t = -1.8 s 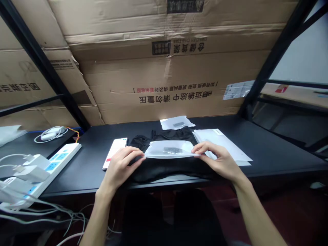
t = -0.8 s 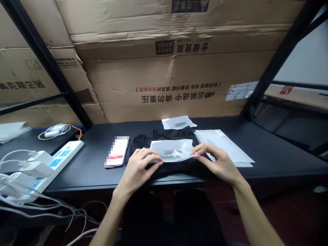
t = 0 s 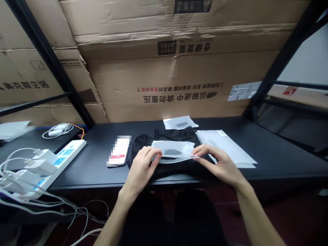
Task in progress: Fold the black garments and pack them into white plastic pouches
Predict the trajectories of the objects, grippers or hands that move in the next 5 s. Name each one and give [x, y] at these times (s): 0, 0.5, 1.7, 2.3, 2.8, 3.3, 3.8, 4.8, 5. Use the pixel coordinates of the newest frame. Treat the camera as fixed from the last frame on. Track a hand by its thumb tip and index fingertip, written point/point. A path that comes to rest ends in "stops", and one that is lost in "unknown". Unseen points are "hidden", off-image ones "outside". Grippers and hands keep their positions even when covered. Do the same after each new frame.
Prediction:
white plastic pouch: [173, 152] [173, 151] [175, 168] [187, 171] [225, 146] [225, 145] [215, 145] [233, 147] [233, 147]
black garment: hidden hidden [159, 162] [166, 162] [162, 159] [155, 151] [147, 145] [169, 146] [170, 142]
left hand: [159, 156]/[162, 157] [157, 156]/[165, 154] [158, 158]/[165, 152] [155, 159]/[169, 159] [149, 157]/[162, 153] [142, 156]/[149, 146] [146, 150]/[142, 146] [158, 152]/[155, 150] [155, 145]/[151, 144]
right hand: [196, 158]/[199, 160] [195, 159]/[196, 161] [199, 145]/[193, 142] [192, 150]/[192, 157] [231, 134]/[230, 136] [234, 136]/[233, 139] [219, 149]/[219, 144] [181, 138]/[179, 139] [189, 137]/[186, 137]

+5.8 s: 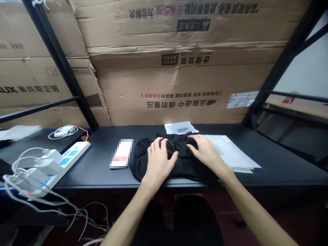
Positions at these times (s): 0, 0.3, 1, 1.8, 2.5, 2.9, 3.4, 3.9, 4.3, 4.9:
black garment: [177, 148] [177, 150] [165, 150] [171, 151] [172, 164] [174, 160] [174, 156] [174, 158] [173, 157] [165, 141]
left hand: [173, 152]/[168, 141] [169, 147]/[170, 142] [140, 146]/[139, 138] [143, 144]/[148, 142] [131, 178]/[143, 176] [153, 152]/[158, 151] [157, 134]/[158, 134] [170, 149]/[170, 141] [168, 156]/[164, 146] [155, 165]/[157, 154]
right hand: [190, 145]/[188, 138] [185, 147]/[183, 143] [189, 145]/[187, 142] [198, 141]/[198, 142] [216, 178]/[214, 178] [199, 154]/[193, 151] [195, 133]/[193, 133] [180, 148]/[179, 138] [178, 155]/[179, 143] [198, 133]/[188, 128]

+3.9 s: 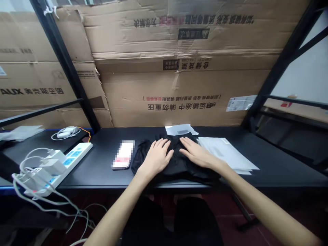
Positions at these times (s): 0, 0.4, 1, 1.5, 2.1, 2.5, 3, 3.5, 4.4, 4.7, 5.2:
white plastic pouch: [181, 130] [181, 130] [178, 130] [180, 126] [173, 142] [168, 155] [169, 157] [176, 158] [177, 160] [180, 160] [183, 160]
black garment: [175, 159] [174, 159] [165, 143] stops
left hand: [171, 150]/[171, 142] [169, 158]/[165, 147] [157, 166]/[159, 156] [157, 167]/[158, 156] [155, 165]/[161, 161] [186, 165]/[190, 163] [190, 168]/[193, 168] [158, 161]/[160, 161] [170, 170]/[171, 159] [168, 168]/[173, 156] [161, 166]/[174, 161]
right hand: [181, 150]/[179, 140] [179, 156]/[180, 145] [198, 135]/[189, 130] [193, 124]/[190, 124] [193, 143]/[187, 141] [191, 164]/[188, 157] [197, 168]/[191, 170] [204, 164]/[203, 167] [199, 166]/[198, 168] [197, 168]/[196, 171] [195, 162]/[186, 154]

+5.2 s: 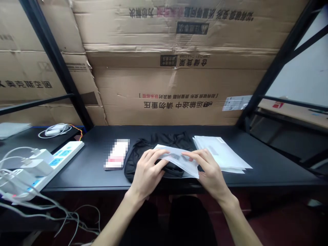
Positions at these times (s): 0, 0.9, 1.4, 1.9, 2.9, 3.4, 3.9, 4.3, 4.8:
white plastic pouch: [178, 160] [189, 151] [246, 133] [218, 152] [229, 159] stops
black garment: [172, 169] [163, 158] [153, 152] [152, 154] [159, 144] [162, 147] [172, 142] [172, 144] [175, 148]
left hand: [155, 166]/[170, 161] [158, 156]/[158, 152] [151, 146]/[148, 144] [151, 147]/[144, 143] [158, 149]/[154, 146] [162, 153]/[155, 151] [155, 142]/[146, 138] [156, 144]/[149, 139] [172, 154]/[166, 141]
right hand: [191, 161]/[182, 154] [207, 158]/[197, 145] [250, 136]/[248, 133] [221, 165]/[209, 155] [171, 140]/[168, 143] [169, 144]/[170, 141] [189, 141]/[189, 136] [189, 144]/[189, 140] [189, 147]/[187, 142]

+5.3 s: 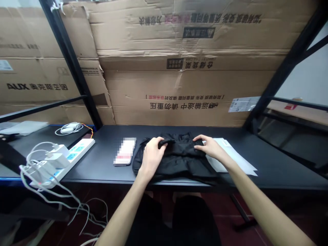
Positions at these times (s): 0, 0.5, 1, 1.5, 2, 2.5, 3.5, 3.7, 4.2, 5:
black garment: [179, 146] [171, 147] [173, 147] [170, 147] [175, 151] [174, 159] [177, 154] [177, 156] [171, 156] [170, 157]
left hand: [165, 143]/[166, 142] [143, 146]/[143, 145] [149, 142]/[150, 137] [146, 138]/[149, 137] [143, 148]/[148, 148] [138, 164]/[145, 168] [161, 129]/[163, 128] [168, 137]/[171, 133] [161, 148]/[160, 141] [158, 159]/[153, 147]
right hand: [195, 147]/[194, 143] [199, 148]/[196, 144] [200, 144]/[199, 144] [199, 145]/[196, 141] [209, 154]/[206, 151] [218, 167]/[212, 164] [193, 127]/[192, 125] [185, 134]/[186, 128] [182, 149]/[188, 141] [181, 162]/[185, 149]

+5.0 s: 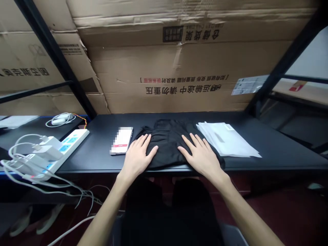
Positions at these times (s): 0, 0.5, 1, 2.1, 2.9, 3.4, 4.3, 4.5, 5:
black garment: [168, 145] [169, 146] [170, 145] [175, 143] [174, 144] [175, 149] [172, 148] [172, 148] [171, 138]
left hand: [156, 147]/[151, 136] [151, 149]/[150, 138] [151, 142]/[149, 132] [157, 120]/[158, 118] [156, 121]/[156, 121] [157, 133]/[156, 133] [140, 164]/[143, 155] [140, 160]/[143, 157] [134, 138]/[133, 141]
right hand: [180, 149]/[184, 136] [190, 151]/[189, 140] [187, 144]/[186, 135] [185, 118]/[183, 115] [191, 119]/[191, 119] [198, 132]/[194, 133] [213, 161]/[210, 156] [213, 157]/[214, 158] [213, 131]/[212, 135]

